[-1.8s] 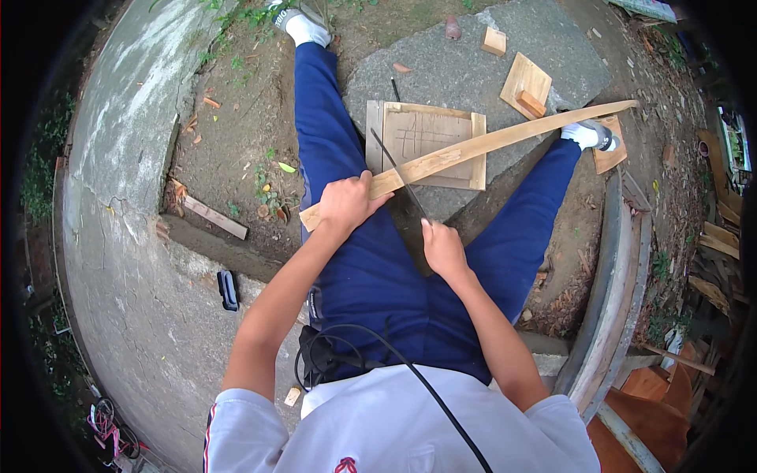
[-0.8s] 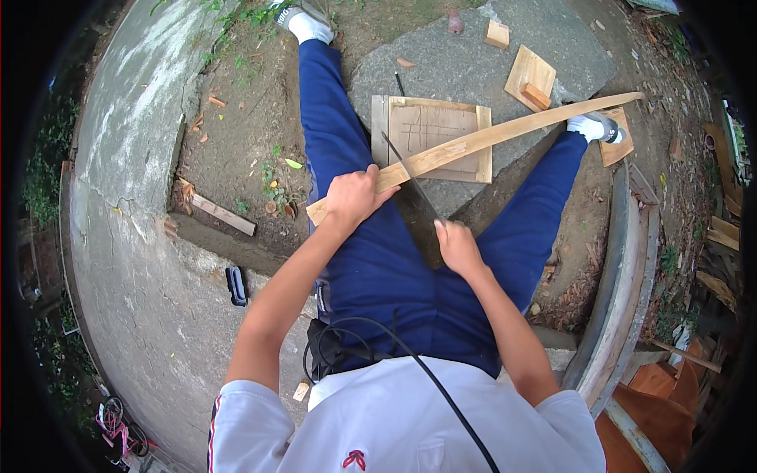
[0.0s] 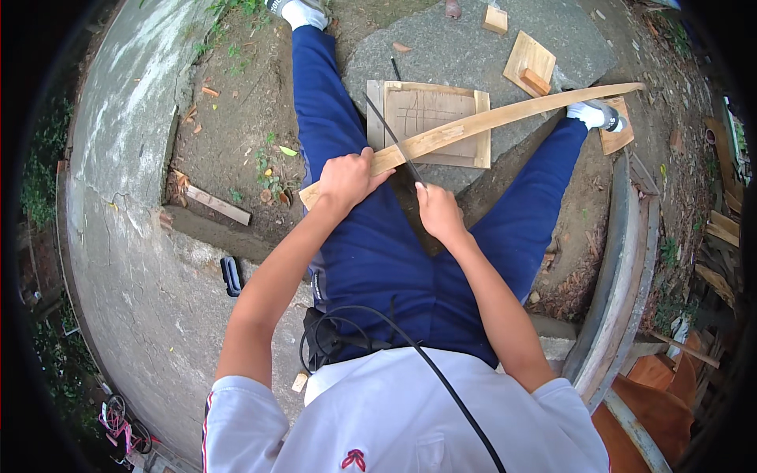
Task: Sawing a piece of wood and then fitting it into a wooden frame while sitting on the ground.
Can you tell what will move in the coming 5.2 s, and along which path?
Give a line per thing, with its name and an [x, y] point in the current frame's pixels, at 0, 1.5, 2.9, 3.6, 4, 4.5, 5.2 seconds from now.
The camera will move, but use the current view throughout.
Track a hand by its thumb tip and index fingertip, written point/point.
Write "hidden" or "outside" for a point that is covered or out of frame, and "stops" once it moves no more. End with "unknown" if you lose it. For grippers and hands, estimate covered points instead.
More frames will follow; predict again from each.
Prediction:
long wooden strip: [468, 125] [510, 124] [488, 122] [478, 116] [476, 119] stops
left hand: [391, 173]/[362, 166] [373, 171]/[361, 166] [387, 163]/[367, 178] [378, 165]/[370, 152] [397, 167]/[369, 157] stops

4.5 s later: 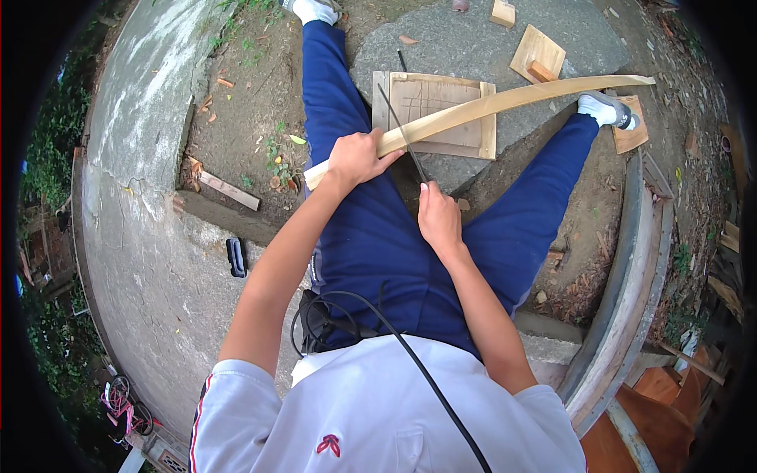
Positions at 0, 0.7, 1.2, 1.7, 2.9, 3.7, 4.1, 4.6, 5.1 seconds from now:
thin hacksaw blade: [402, 132] [402, 131] [402, 133] [403, 133] [409, 135] [407, 130] [412, 145] [410, 125] [425, 148]
right hand: [424, 185]/[428, 195] [423, 185]/[427, 195] [424, 187]/[429, 199] [424, 190]/[429, 200] [428, 189]/[430, 199] [427, 189]/[430, 199] [428, 194]/[432, 209] [427, 185]/[427, 198] [438, 200]/[441, 213]

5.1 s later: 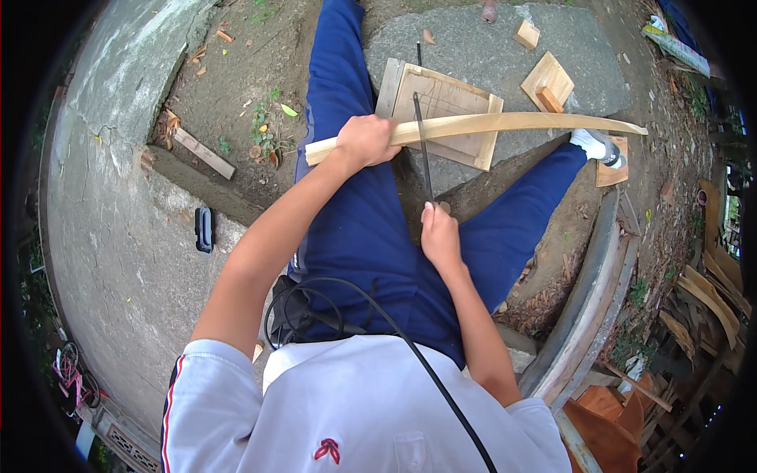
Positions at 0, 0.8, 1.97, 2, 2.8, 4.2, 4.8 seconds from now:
thin hacksaw blade: [423, 147] [417, 124] [423, 145] [421, 133] [420, 136] [422, 117] [421, 139]
right hand: [427, 201]/[426, 214] [421, 190]/[420, 199] [422, 183]/[420, 192] [422, 182]/[420, 190] [425, 197]/[424, 207] [424, 176]/[421, 187] [424, 183]/[423, 196]

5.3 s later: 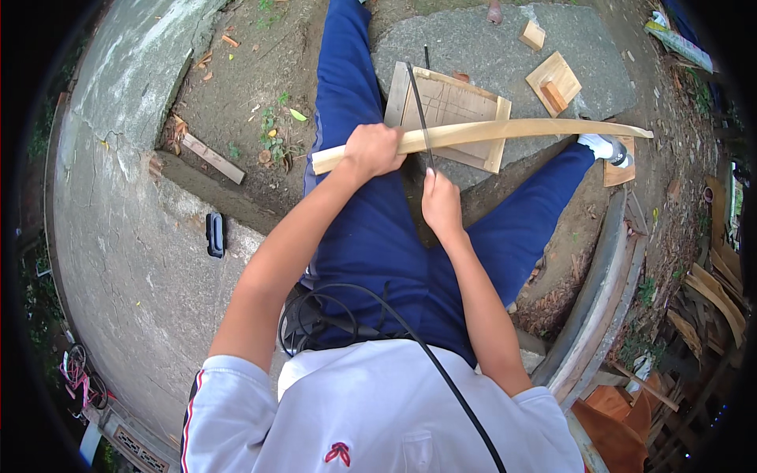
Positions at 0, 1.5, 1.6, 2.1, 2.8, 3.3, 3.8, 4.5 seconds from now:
long wooden strip: [483, 130] [491, 123] [488, 125] [507, 120] [531, 127] [535, 119] [506, 120] [500, 122]
thin hacksaw blade: [421, 116] [434, 135] [428, 118] [431, 144] [420, 123] [416, 147] [421, 122] [429, 144]

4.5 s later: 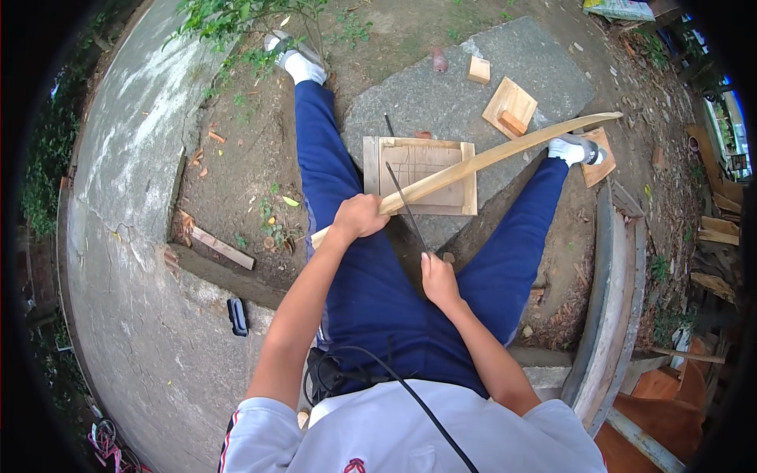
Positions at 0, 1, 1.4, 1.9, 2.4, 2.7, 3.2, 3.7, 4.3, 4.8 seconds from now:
long wooden strip: [465, 168] [466, 163] [470, 157] [476, 156] [477, 157] [477, 157] [474, 160] [473, 157] [473, 162] [465, 178]
thin hacksaw blade: [407, 207] [400, 181] [399, 188] [402, 186] [397, 189] [398, 191] [397, 180] [397, 189] [416, 181] [401, 188]
left hand: [385, 219]/[377, 211] [380, 211]/[369, 208] [389, 205]/[376, 211] [389, 200]/[381, 214] [388, 203]/[381, 214] [386, 207]/[379, 215] [381, 209]/[375, 216] [382, 208]/[377, 213] [383, 212]/[380, 211] [387, 219]/[375, 210]
right hand: [417, 239]/[419, 249] [413, 230]/[413, 238] [412, 240]/[411, 250] [415, 237]/[414, 249] [412, 238]/[412, 251] [408, 239]/[407, 251] [401, 233]/[399, 243] [401, 241]/[400, 253] [417, 230]/[414, 243] [418, 237]/[418, 248]

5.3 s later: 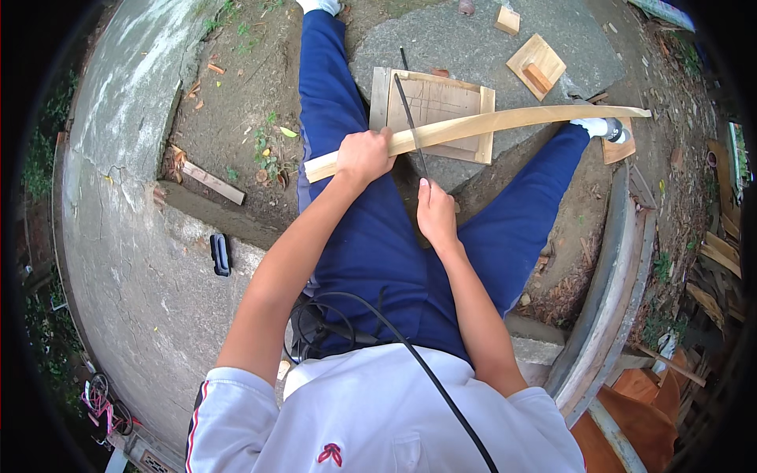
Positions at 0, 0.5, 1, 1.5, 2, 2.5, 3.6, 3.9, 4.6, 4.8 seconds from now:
thin hacksaw blade: [412, 124] [413, 131] [416, 141] [414, 130] [420, 147] [411, 128] [419, 135] [418, 137] [413, 126] [418, 142]
right hand: [423, 181]/[423, 194] [423, 185]/[424, 200] [428, 194]/[430, 209] [425, 188]/[425, 201] [425, 186]/[427, 201] [424, 185]/[425, 199] [426, 192]/[426, 207] [428, 192]/[429, 207] [424, 180]/[425, 193] [429, 186]/[431, 201]

